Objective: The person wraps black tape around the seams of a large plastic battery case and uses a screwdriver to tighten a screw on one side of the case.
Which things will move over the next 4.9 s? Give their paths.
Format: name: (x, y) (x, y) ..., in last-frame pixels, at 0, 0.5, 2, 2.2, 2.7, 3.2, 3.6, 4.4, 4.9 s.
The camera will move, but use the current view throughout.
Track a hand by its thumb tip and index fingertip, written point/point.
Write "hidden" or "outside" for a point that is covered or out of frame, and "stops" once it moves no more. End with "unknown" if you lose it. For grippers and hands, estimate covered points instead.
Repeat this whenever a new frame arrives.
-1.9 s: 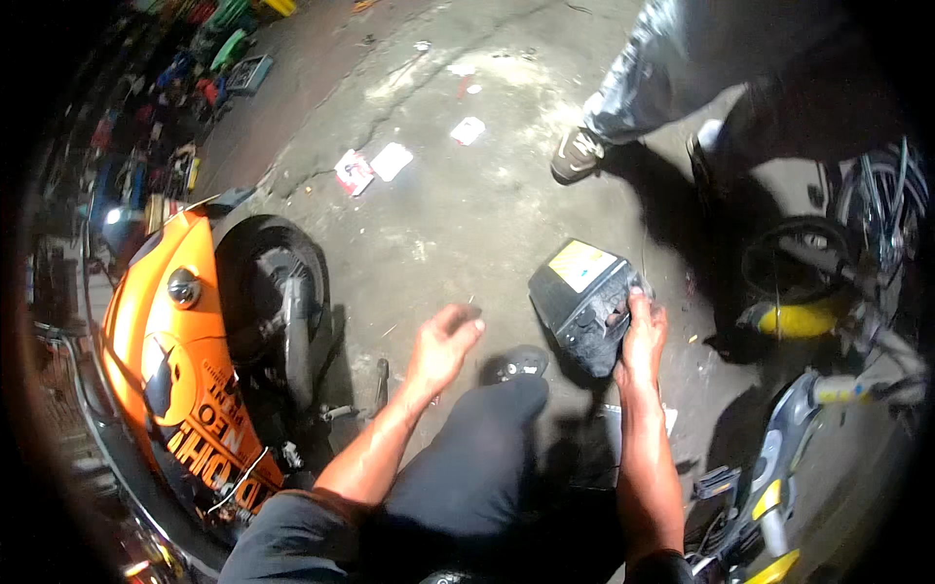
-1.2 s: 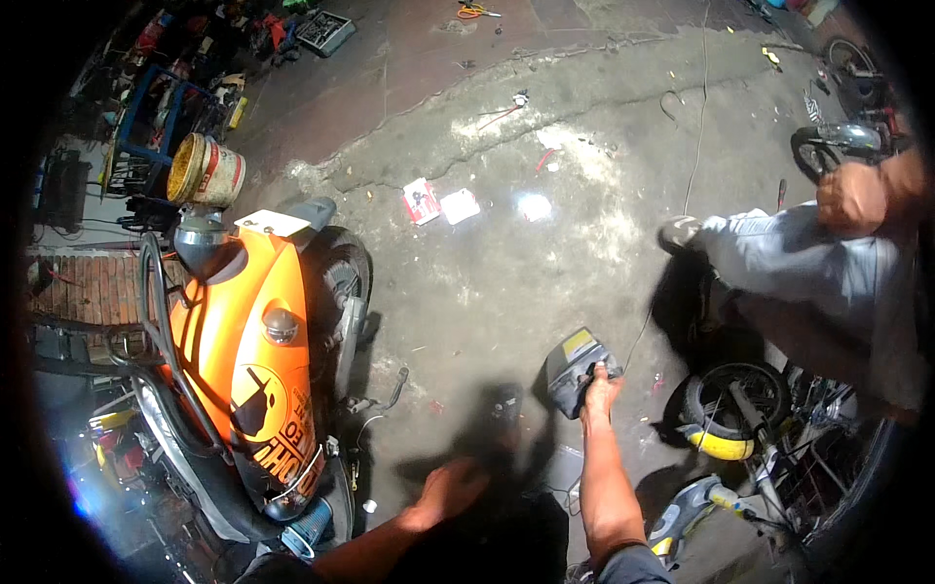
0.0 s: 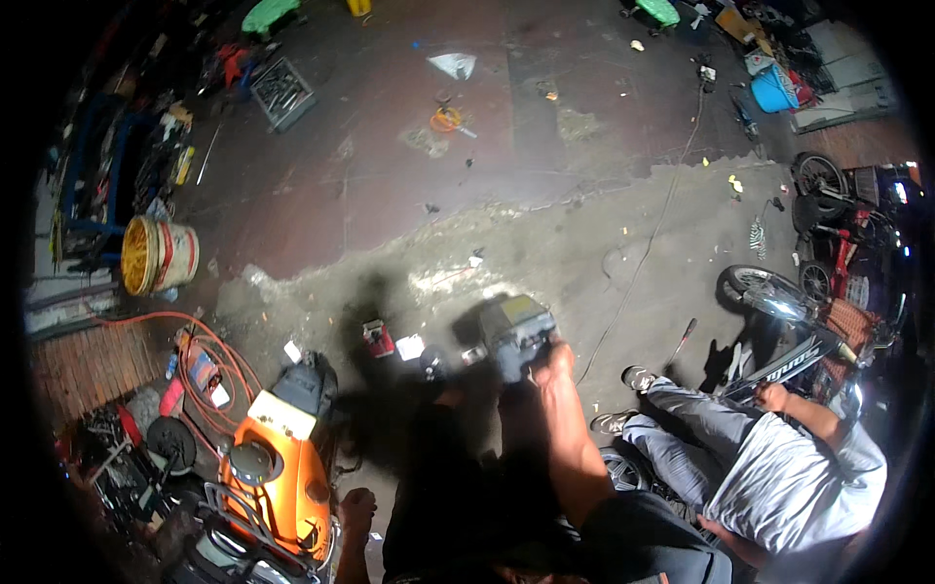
black plastic battery case with yellow label: (519, 333) (535, 154) (545, 182) (545, 198) (519, 162) (515, 156) (512, 150) (512, 140) (515, 141)
screwdriver with dark handle: (459, 127) (459, 127) (459, 127) (459, 127) (437, 111) (434, 114) (504, 103) (530, 178) hidden
left hand: (375, 491)/(374, 488) (399, 440)/(399, 441) (442, 101)/(461, 99) (443, 108)/(461, 107) (435, 104)/(448, 101) (431, 114)/(443, 113) (492, 104)/(499, 99) (526, 176)/(531, 174) (523, 181)/(528, 182)
right hand: (554, 326)/(544, 320) (551, 151)/(541, 146) (608, 199)/(596, 212) (598, 229)/(588, 229) (543, 215)/(539, 209) (540, 210)/(532, 204) (527, 207)/(520, 195) (524, 200)/(517, 191) (523, 199)/(516, 190)

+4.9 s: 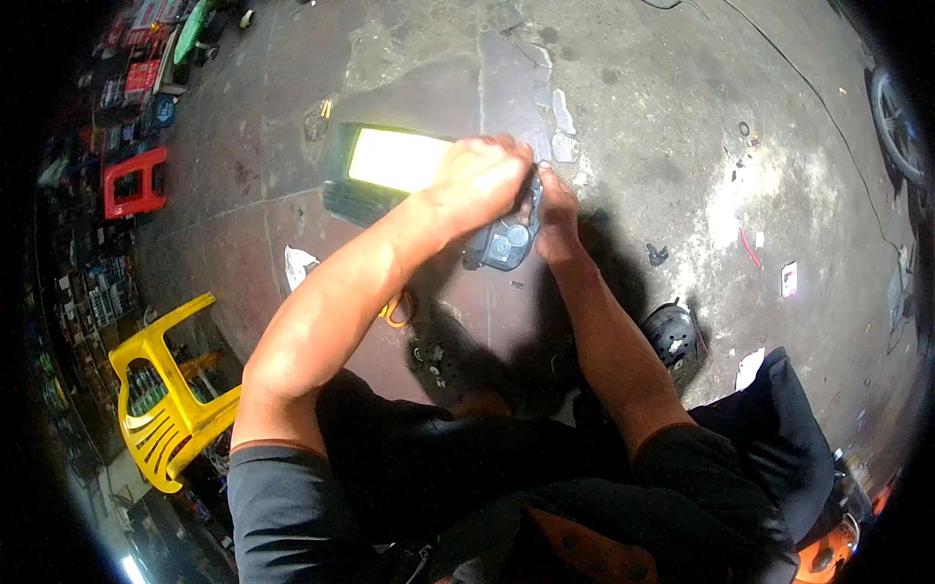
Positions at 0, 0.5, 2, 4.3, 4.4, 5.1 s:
black plastic battery case with yellow label: (421, 184) (420, 186) (424, 183) (449, 191) (449, 192) (440, 196)
left hand: (512, 175)/(513, 162) (512, 167)/(510, 157) (527, 155)/(507, 142) (525, 133)/(484, 134) (523, 133)/(483, 135) (520, 137)/(487, 126)

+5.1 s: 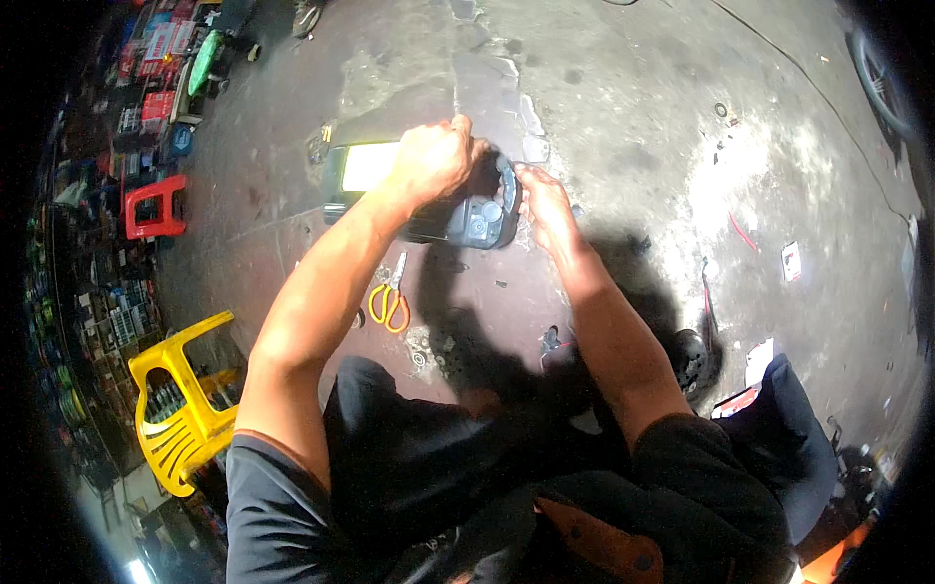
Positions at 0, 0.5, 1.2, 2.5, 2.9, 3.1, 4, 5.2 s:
black plastic battery case with yellow label: (427, 204) (430, 200) (425, 200) (402, 183) (403, 186) (402, 186) (406, 178) (418, 181)
left hand: (486, 140)/(458, 135) (487, 142)/(459, 128) (495, 129)/(481, 113) (504, 134)/(477, 113) (505, 148)/(500, 118) (508, 147)/(503, 122) (494, 135)/(492, 117) (490, 137)/(483, 126)
right hand: (522, 166)/(511, 166) (522, 166)/(510, 166) (525, 164)/(512, 164) (493, 146)/(500, 126) (490, 146)/(504, 116) (491, 148)/(504, 116) (485, 146)/(493, 107) (514, 137)/(511, 123)

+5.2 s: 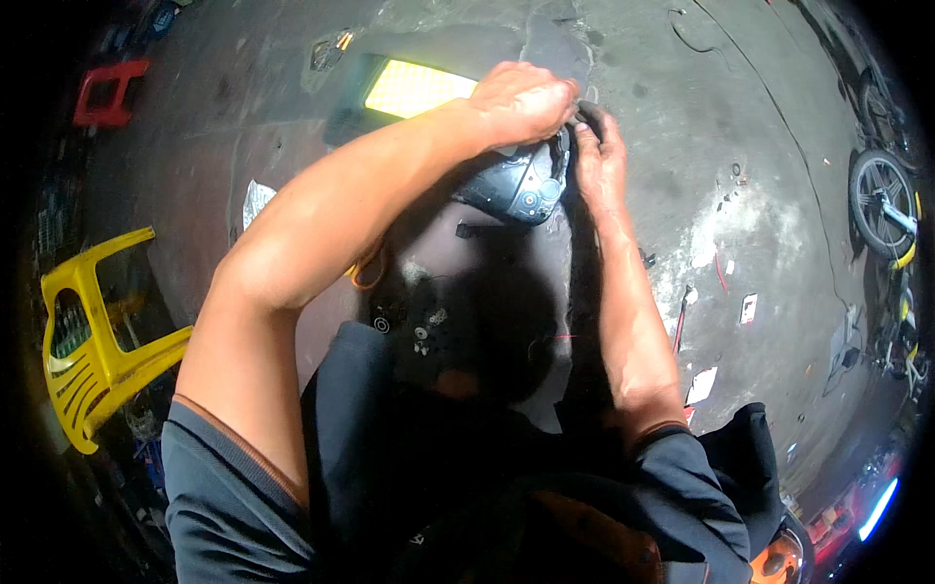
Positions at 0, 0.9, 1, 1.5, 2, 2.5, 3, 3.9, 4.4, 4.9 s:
black plastic battery case with yellow label: (453, 124) (469, 147) (467, 147) (454, 130) (454, 129) (461, 132) stops
screwdriver with dark handle: (573, 115) (558, 110) (554, 109) (499, 189) (494, 200) (522, 204) (539, 206) hidden hidden hidden
roll of black tape: (589, 118) (580, 141) (581, 143) (567, 193) hidden hidden hidden hidden hidden hidden
left hand: (577, 113)/(566, 98) (572, 84)/(538, 79) (558, 78)/(525, 79) (508, 197)/(516, 173) (488, 206)/(496, 180) (516, 216)/(518, 189) (532, 219)/(528, 198) (515, 220)/(519, 207) (526, 221)/(507, 208) (540, 213)/(509, 201)
right hand: (579, 121)/(577, 106) (566, 142)/(569, 127) (569, 143)/(572, 128) (579, 163)/(566, 160) (573, 151)/(559, 155) (568, 148)/(556, 150) (558, 145)/(547, 145) (559, 146)/(550, 145) (558, 147)/(548, 144) (553, 143)/(540, 144)

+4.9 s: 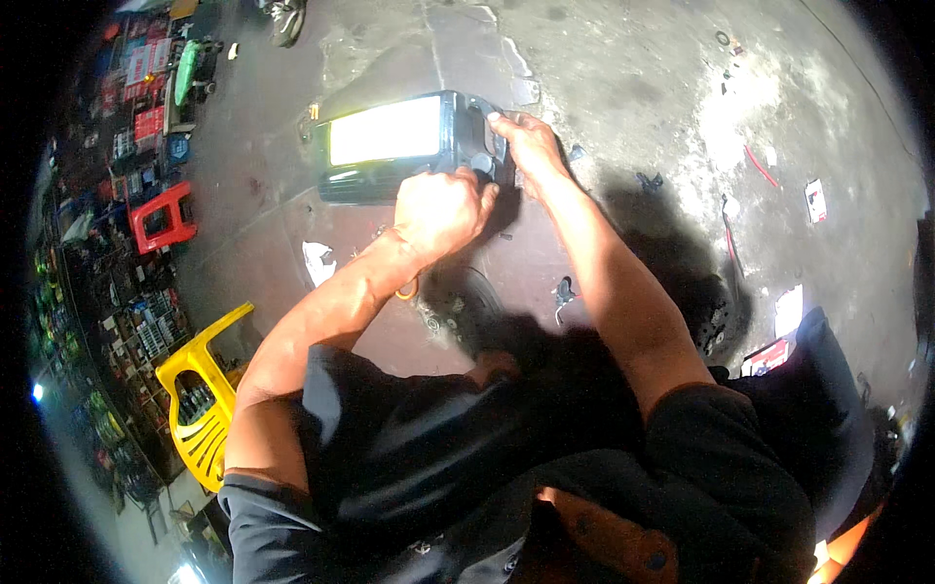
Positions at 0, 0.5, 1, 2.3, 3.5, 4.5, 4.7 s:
black plastic battery case with yellow label: (413, 146) (410, 148) (411, 146) (315, 179) (330, 168) stops
screwdriver with dark handle: hidden hidden hidden (249, 225) hidden (282, 235) (274, 226)
left hand: (493, 188)/(463, 189) (493, 196)/(469, 188) (487, 190)/(474, 182) (253, 236)/(259, 223) (286, 244)/(268, 225) (280, 241)/(281, 209) (279, 240)/(279, 213)
right hand: (495, 115)/(495, 119) (498, 116)/(494, 118) (502, 113)/(498, 115) (298, 161)/(298, 155) (322, 141)/(327, 133) (328, 147)/(332, 140) (330, 144)/(333, 138)

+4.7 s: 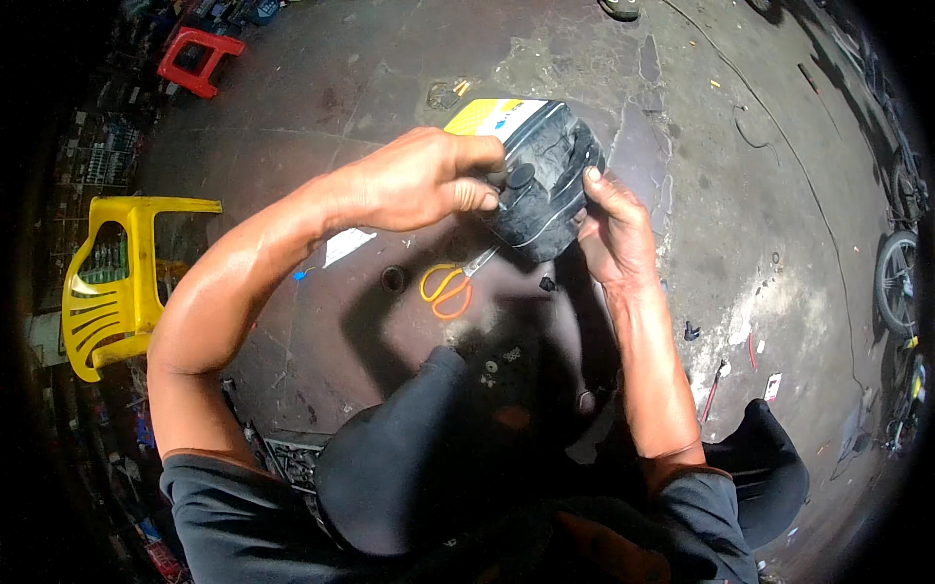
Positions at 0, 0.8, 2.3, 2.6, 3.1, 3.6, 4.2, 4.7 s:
black plastic battery case with yellow label: (527, 171) (534, 168) (561, 193) stops
roll of black tape: hidden hidden hidden hidden (639, 271) (629, 250) (628, 252) (639, 254)
left hand: (497, 199)/(496, 170) (573, 209)/(551, 191) (595, 287)/(628, 250) (610, 287)/(622, 280) (597, 293)/(597, 280) (602, 290)/(607, 270) (613, 293)/(605, 268) (603, 287)/(601, 262)
right hand: (595, 166)/(570, 153) (633, 181)/(614, 167) (590, 270)/(605, 251) (586, 278)/(597, 253) (621, 270)/(640, 249) (619, 242)/(621, 233) (617, 242)/(621, 235) (635, 243)/(633, 238)

